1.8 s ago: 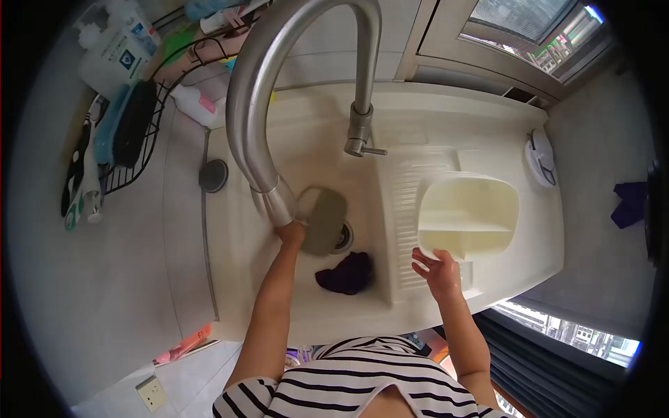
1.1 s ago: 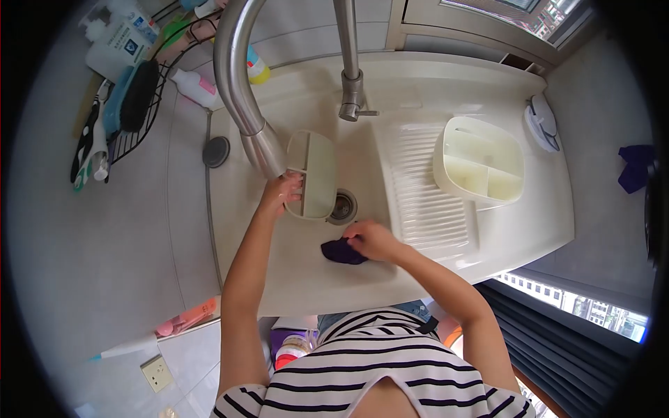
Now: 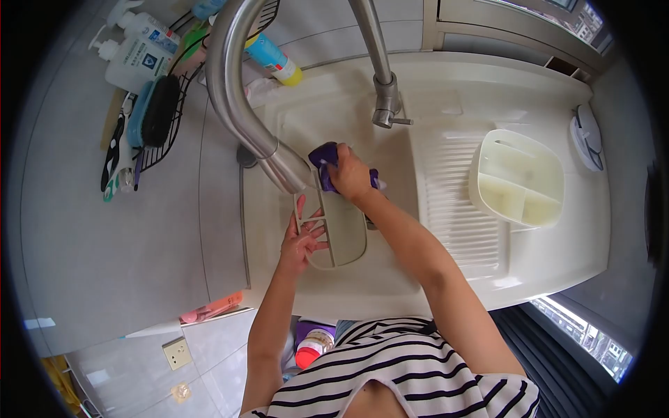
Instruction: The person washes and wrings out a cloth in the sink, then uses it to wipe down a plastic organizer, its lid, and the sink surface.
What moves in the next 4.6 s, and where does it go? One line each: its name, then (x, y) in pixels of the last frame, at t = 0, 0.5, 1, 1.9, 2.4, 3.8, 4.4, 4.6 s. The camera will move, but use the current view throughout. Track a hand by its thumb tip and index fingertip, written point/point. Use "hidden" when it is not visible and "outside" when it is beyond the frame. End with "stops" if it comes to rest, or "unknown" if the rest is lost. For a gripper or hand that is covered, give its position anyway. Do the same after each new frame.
purple cloth: (334, 167) (334, 193) (337, 165) (378, 242) stops
gray-green organizer lid: (334, 225) (328, 207) (325, 210) (340, 218) (329, 212) (328, 187) (335, 218) (334, 195)
left hand: (313, 243)/(303, 197) (309, 220)/(301, 189) (304, 224)/(292, 192) (313, 221)/(318, 216) (303, 202)/(300, 190) (324, 191)/(337, 191) (316, 214)/(332, 211) (307, 179)/(323, 170)
right hand: (331, 168)/(340, 151) (302, 220)/(293, 199) (335, 166)/(339, 147) (358, 168)/(349, 178) (299, 178)/(303, 175) (329, 176)/(317, 166) (304, 196)/(304, 186) (336, 201)/(334, 190)

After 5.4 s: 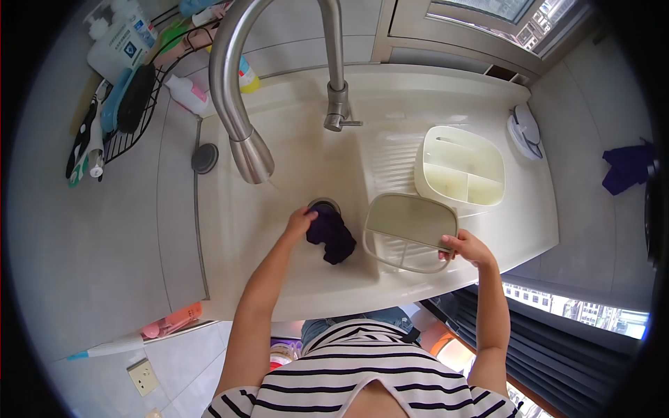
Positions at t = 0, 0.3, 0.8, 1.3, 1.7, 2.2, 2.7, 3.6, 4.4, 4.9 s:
purple cloth: (330, 233) (295, 203) (290, 205) (287, 206) (289, 206) (287, 200) (292, 213) (296, 213) (295, 198) (276, 197)
gray-green organizer lid: (410, 232) (432, 236) stops
left hand: (316, 213)/(313, 212) (287, 180)/(287, 178) (276, 171)/(272, 165) (281, 171)/(278, 173) (285, 167)/(284, 172) (278, 168)/(277, 174) (275, 198)/(281, 200) (286, 194)/(293, 198) (282, 197)/(285, 196) (303, 185)/(298, 183)
right hand: (444, 238)/(440, 245) (464, 237)/(476, 230) (335, 128)/(326, 114) (336, 131)/(323, 120) (335, 129)/(324, 120) (349, 156)/(353, 124) (331, 140)/(324, 120) (332, 131)/(327, 118) (279, 113)/(299, 97) (238, 135)/(229, 121)

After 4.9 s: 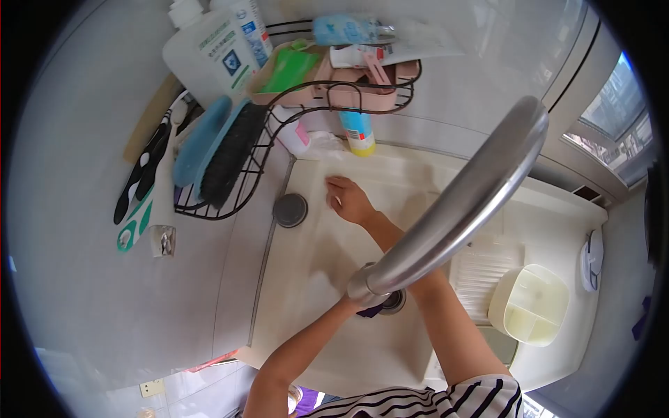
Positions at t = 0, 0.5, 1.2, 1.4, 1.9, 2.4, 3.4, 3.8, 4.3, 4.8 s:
purple cloth: (371, 309) (365, 308) (356, 290) (363, 293) (344, 296) (351, 296) (395, 303) (379, 296) (362, 294) (371, 284)
left hand: (392, 288)/(385, 279) (362, 282)/(363, 280) (346, 273)/(358, 272) (348, 277)/(362, 276) (338, 270)/(353, 271) (343, 273)/(351, 274) (371, 290)/(370, 269) (333, 289)/(344, 256) (359, 274)/(354, 269) (358, 257)/(357, 257)
right hand: (335, 199)/(329, 179) (363, 277)/(358, 270) (336, 310)/(341, 295) (338, 316)/(344, 304) (342, 299)/(342, 285) (347, 286)/(350, 278) (399, 287)/(404, 257) (389, 280)/(394, 265) (386, 251)/(388, 237) (413, 278)/(411, 272)

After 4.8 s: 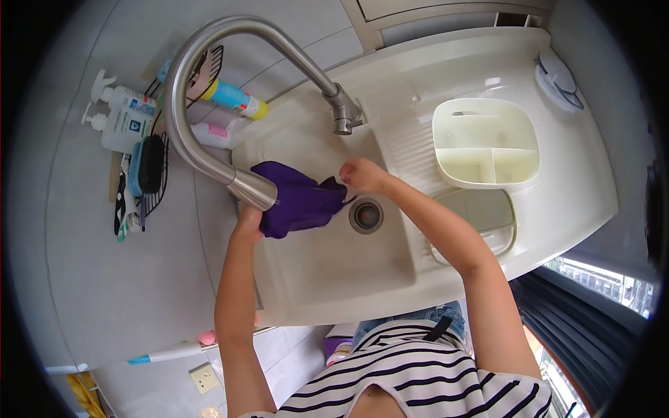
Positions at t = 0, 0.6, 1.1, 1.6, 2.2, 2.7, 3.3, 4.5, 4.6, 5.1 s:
purple cloth: (297, 201) (287, 221) (301, 224) (290, 224) (316, 214) (279, 224) (307, 207) (314, 204) (310, 198) (307, 210)
left hand: (264, 183)/(278, 186) (246, 198)/(262, 198) (275, 233)/(281, 220) (261, 226)/(279, 207) (299, 195)/(288, 197) (256, 219)/(256, 214) (298, 207)/(306, 197) (298, 199)/(296, 195) (303, 199)/(299, 185) (279, 204)/(280, 198)
right hand: (342, 181)/(342, 177) (305, 206)/(303, 200) (293, 200)/(296, 201) (304, 213)/(302, 209) (345, 214)/(343, 198) (311, 222)/(312, 213) (294, 234)/(294, 222) (318, 197)/(317, 188) (311, 191)/(305, 185) (306, 192)/(303, 178)

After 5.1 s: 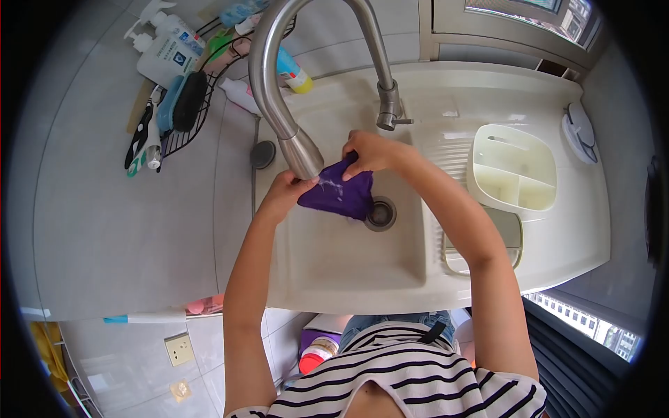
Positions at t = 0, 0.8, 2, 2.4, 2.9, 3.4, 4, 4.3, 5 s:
purple cloth: (342, 191) (355, 180) (331, 205) (331, 203) (331, 206) (317, 198) (327, 193) stops
left hand: (317, 178)/(315, 173) (308, 163)/(312, 160) (299, 196)/(297, 189) (301, 192)/(296, 190) (310, 191)/(307, 188) (290, 189)/(300, 190) (308, 188)/(318, 186) (308, 182)/(321, 178) (300, 171)/(305, 173)
right hand: (346, 173)/(345, 159) (358, 146)/(355, 143) (311, 189)/(315, 175) (309, 192)/(312, 175) (319, 196)/(315, 181) (318, 199)/(319, 183) (314, 207)/(315, 196) (327, 167)/(331, 154) (333, 182)/(336, 173)

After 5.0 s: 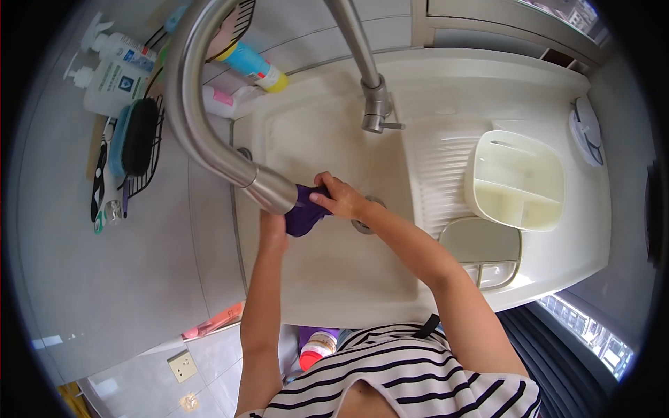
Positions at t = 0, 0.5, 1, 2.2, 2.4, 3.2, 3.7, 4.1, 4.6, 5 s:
purple cloth: (305, 210) (304, 205) (309, 207) (293, 203) (256, 220) (318, 229) (302, 206) (307, 220) (337, 241) (318, 256)
left hand: (276, 190)/(284, 188) (286, 199)/(274, 181) (282, 204)/(290, 190) (273, 209)/(268, 197) (244, 235)/(226, 212) (295, 200)/(321, 194) (281, 201)/(312, 181) (290, 226)/(317, 199) (348, 255)/(346, 236) (306, 245)/(327, 241)
right hand: (315, 194)/(318, 183) (304, 218)/(296, 197) (290, 236)/(283, 215) (307, 221)/(292, 187) (288, 230)/(280, 208) (330, 243)/(302, 225) (398, 123)/(393, 138) (369, 186)/(347, 189) (323, 223)/(323, 221) (321, 249)/(323, 247)

